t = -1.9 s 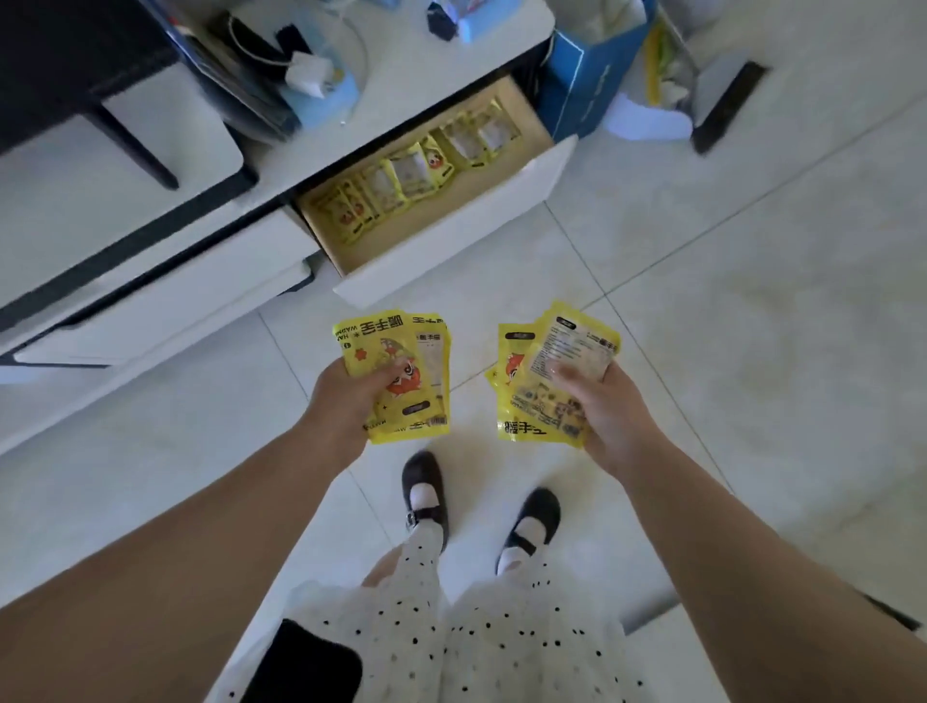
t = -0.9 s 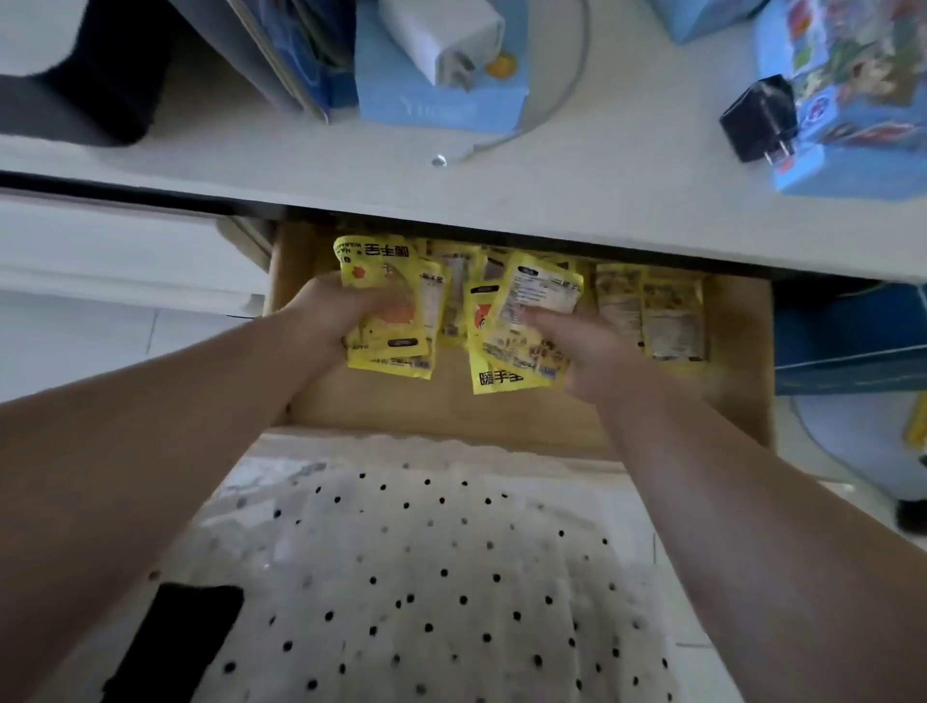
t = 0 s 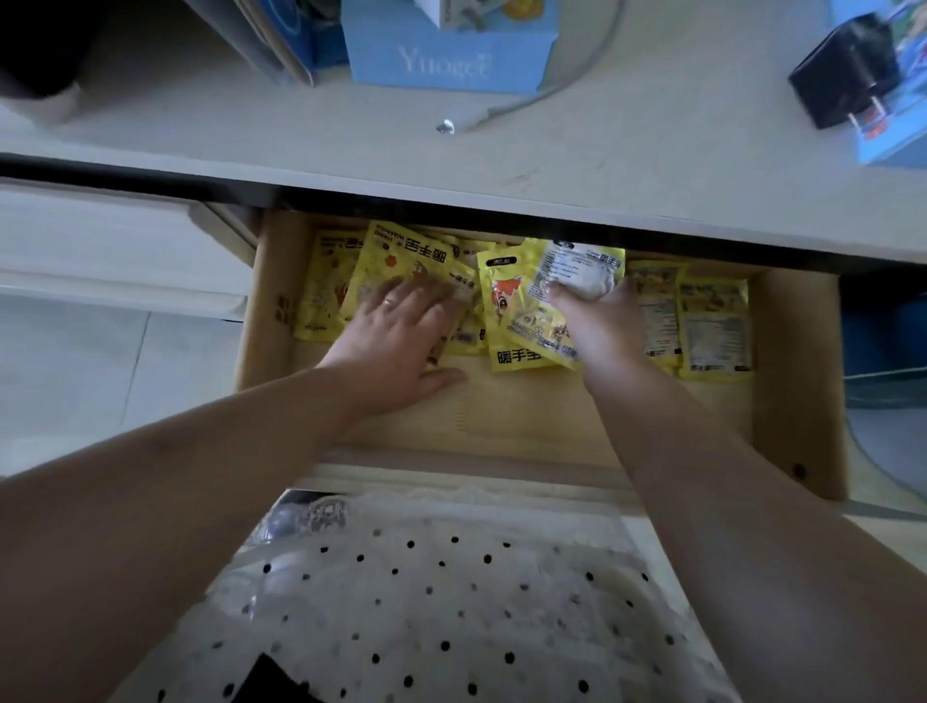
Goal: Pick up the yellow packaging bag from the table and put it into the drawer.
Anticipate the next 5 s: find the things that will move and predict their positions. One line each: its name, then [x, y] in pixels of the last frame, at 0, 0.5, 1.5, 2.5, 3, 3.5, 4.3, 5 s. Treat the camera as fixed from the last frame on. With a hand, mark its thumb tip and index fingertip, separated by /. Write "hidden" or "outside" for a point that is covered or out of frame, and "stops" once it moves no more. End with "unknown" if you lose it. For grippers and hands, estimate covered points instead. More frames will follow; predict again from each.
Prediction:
bunch of yellow packets: [406, 283] [424, 281] [447, 293] [447, 293] [447, 293] [447, 293] hidden hidden
bunch of yellow packets: [550, 302] [583, 307] [649, 307] [681, 315] [681, 315] [681, 315] hidden hidden
left hand: [465, 361]/[457, 285] [494, 385]/[502, 289] [543, 372]/[589, 322] outside/[700, 546] unknown
right hand: [553, 273]/[608, 271] [588, 286]/[626, 291] [665, 309]/[724, 269] outside unknown

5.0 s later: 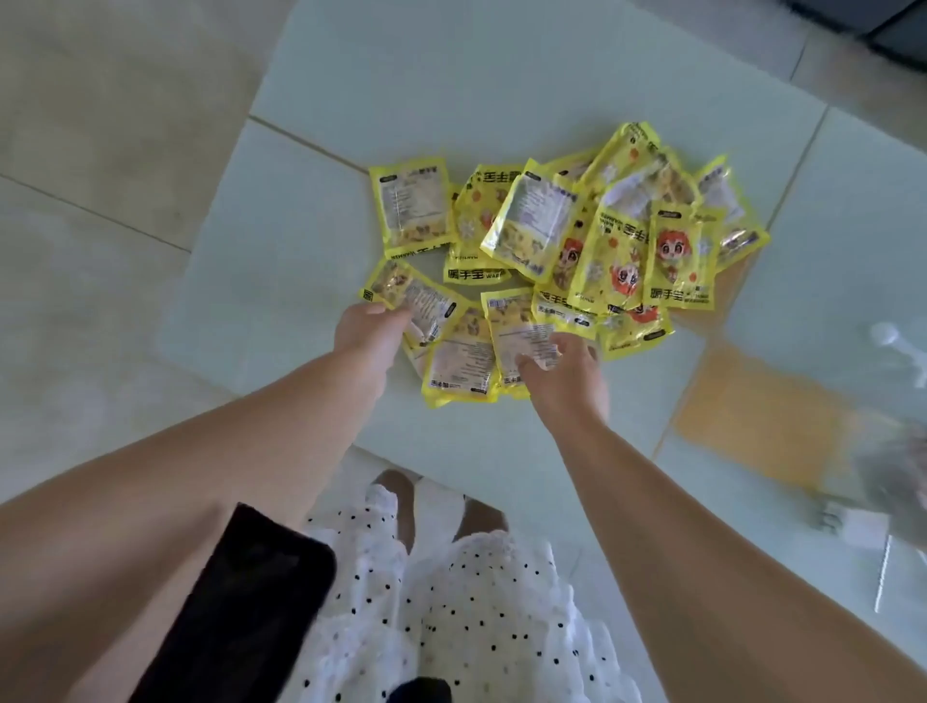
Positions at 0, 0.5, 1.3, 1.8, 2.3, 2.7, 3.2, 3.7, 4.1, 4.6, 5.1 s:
bunch of yellow packets: [414, 300] [409, 295] [342, 212] [426, 170] [400, 170] [458, 192] [484, 208] [488, 211] [476, 222] [278, 383] outside
bunch of yellow packets: [533, 220] [533, 220] [543, 205] [535, 214] [585, 214] [657, 239] [629, 261] [631, 263] [628, 258] [439, 290] outside
left hand: [413, 312]/[417, 322] [421, 288]/[367, 297] [353, 204]/[347, 212] [433, 153]/[407, 164] [406, 158]/[390, 175] [460, 184]/[457, 191] [479, 190]/[465, 202] [484, 193]/[468, 200] [473, 214]/[467, 215] [264, 365]/[277, 364] outside
right hand: [520, 353]/[553, 333] [515, 349]/[565, 322] [521, 204]/[563, 219] [519, 216]/[558, 220] [568, 213]/[637, 196] [642, 234]/[659, 247] [618, 261]/[652, 259] [616, 258]/[649, 268] [622, 247]/[645, 252] [424, 296]/[442, 261] outside

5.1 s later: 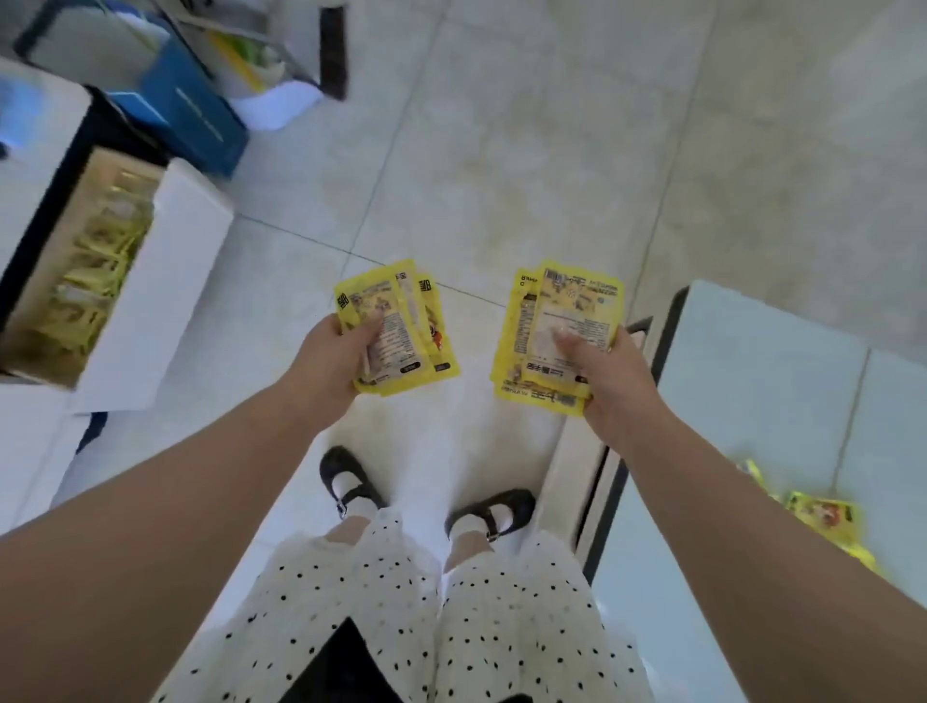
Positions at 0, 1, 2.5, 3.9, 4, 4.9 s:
bunch of yellow packets: [395, 328] outside [101, 337] outside outside hidden
bunch of yellow packets: [561, 336] outside [116, 295] outside outside hidden
left hand: [379, 314]/[385, 315] outside [123, 358]/[88, 332] outside outside [437, 368]/[450, 339]
right hand: [552, 333]/[561, 320] outside [125, 293]/[142, 280] [18, 179]/[46, 171] [28, 158]/[57, 150] [507, 432]/[539, 419]

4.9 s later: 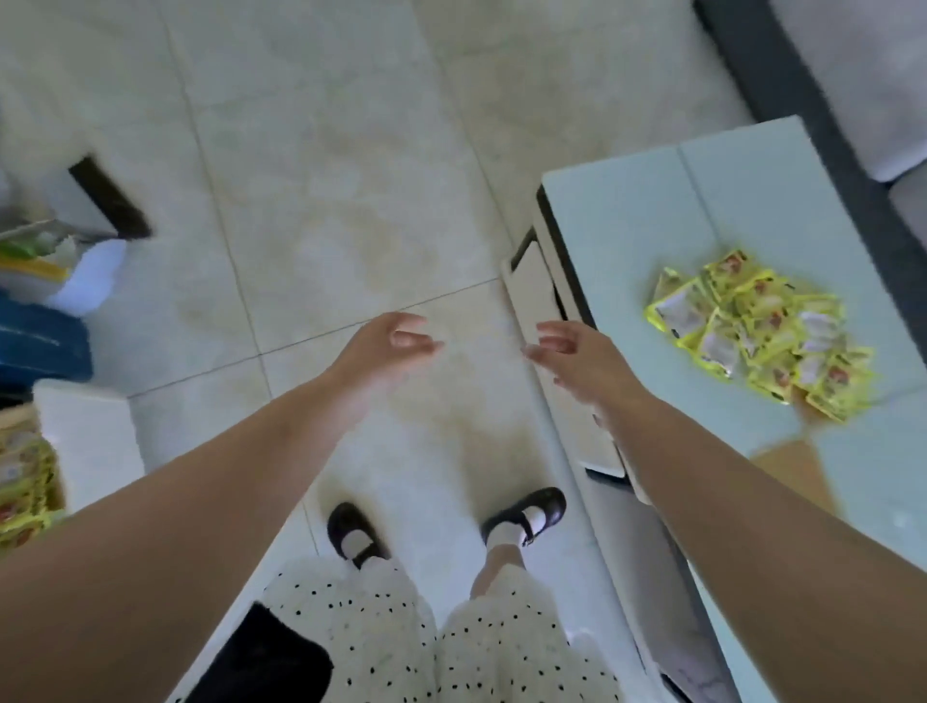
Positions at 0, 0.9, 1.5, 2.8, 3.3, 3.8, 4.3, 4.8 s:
bunch of yellow packets: [681, 309] [681, 309] [685, 317] [669, 305] [686, 282] [739, 261] [727, 266] [691, 254]
bunch of yellow packets: [720, 344] [720, 344] [718, 347] [711, 356] [741, 341] [786, 297] [770, 299] [764, 298]
left hand: [440, 340]/[430, 318] [709, 302]/[691, 284] [693, 315]/[680, 289] [688, 310]/[661, 293] [702, 286]/[695, 281] [752, 265]/[741, 252] [747, 266]/[729, 257] [705, 252]/[700, 247]
right hand: [521, 347]/[532, 327] [749, 345]/[760, 354] [712, 346]/[743, 367] [715, 350]/[712, 374] [736, 342]/[744, 344] [779, 292]/[783, 303] [772, 295]/[775, 307] [760, 293]/[772, 296]

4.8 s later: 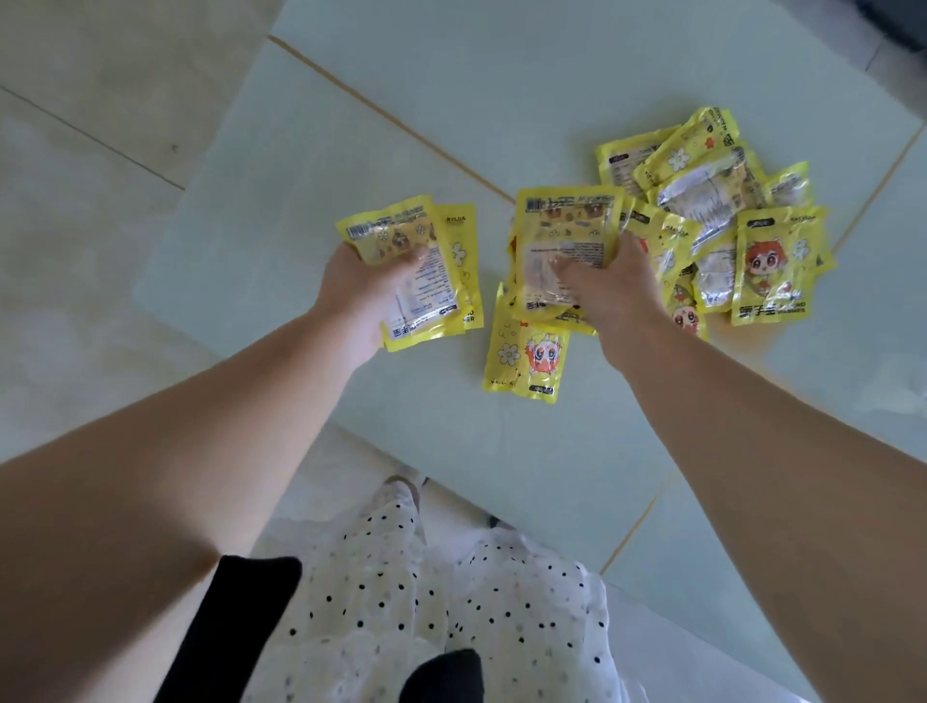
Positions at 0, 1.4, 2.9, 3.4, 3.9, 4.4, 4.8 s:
bunch of yellow packets: [413, 272] outside outside outside outside outside outside
bunch of yellow packets: [566, 255] outside outside outside outside outside outside
left hand: [429, 253]/[420, 241] outside outside outside outside outside outside
right hand: [556, 254]/[579, 238] outside outside outside outside outside outside

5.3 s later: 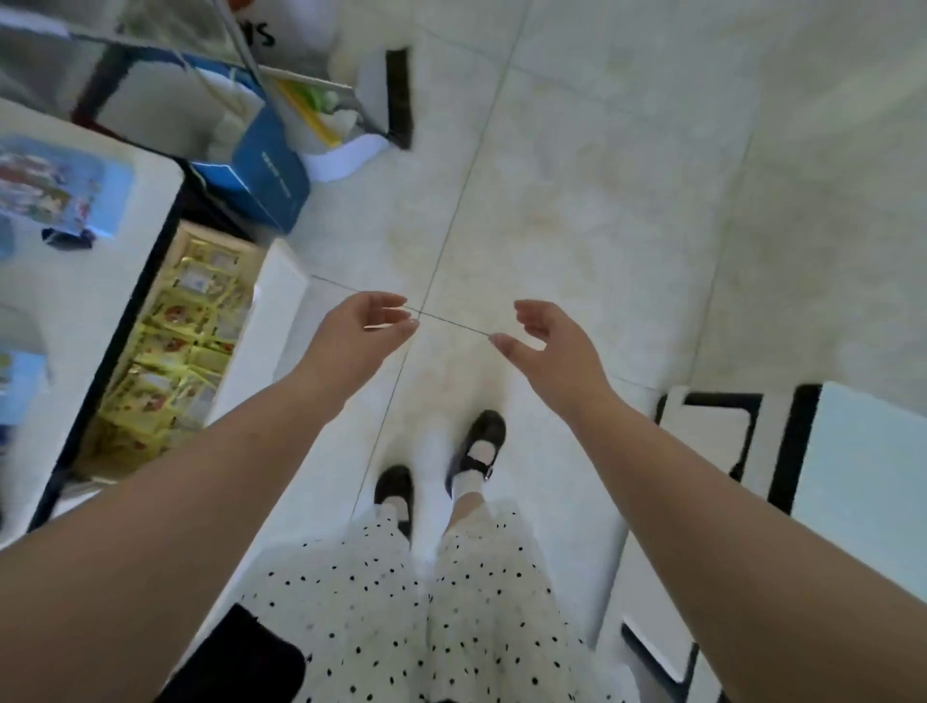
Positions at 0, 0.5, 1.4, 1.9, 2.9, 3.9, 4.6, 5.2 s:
bunch of yellow packets: hidden [874, 643] [874, 643] [877, 649] outside outside outside outside
left hand: [415, 318]/[408, 299] [764, 515]/[762, 494] outside/[915, 620] [875, 662]/[888, 607] outside outside outside outside
right hand: [489, 333]/[512, 301] [828, 593]/[836, 577] outside outside outside outside outside outside

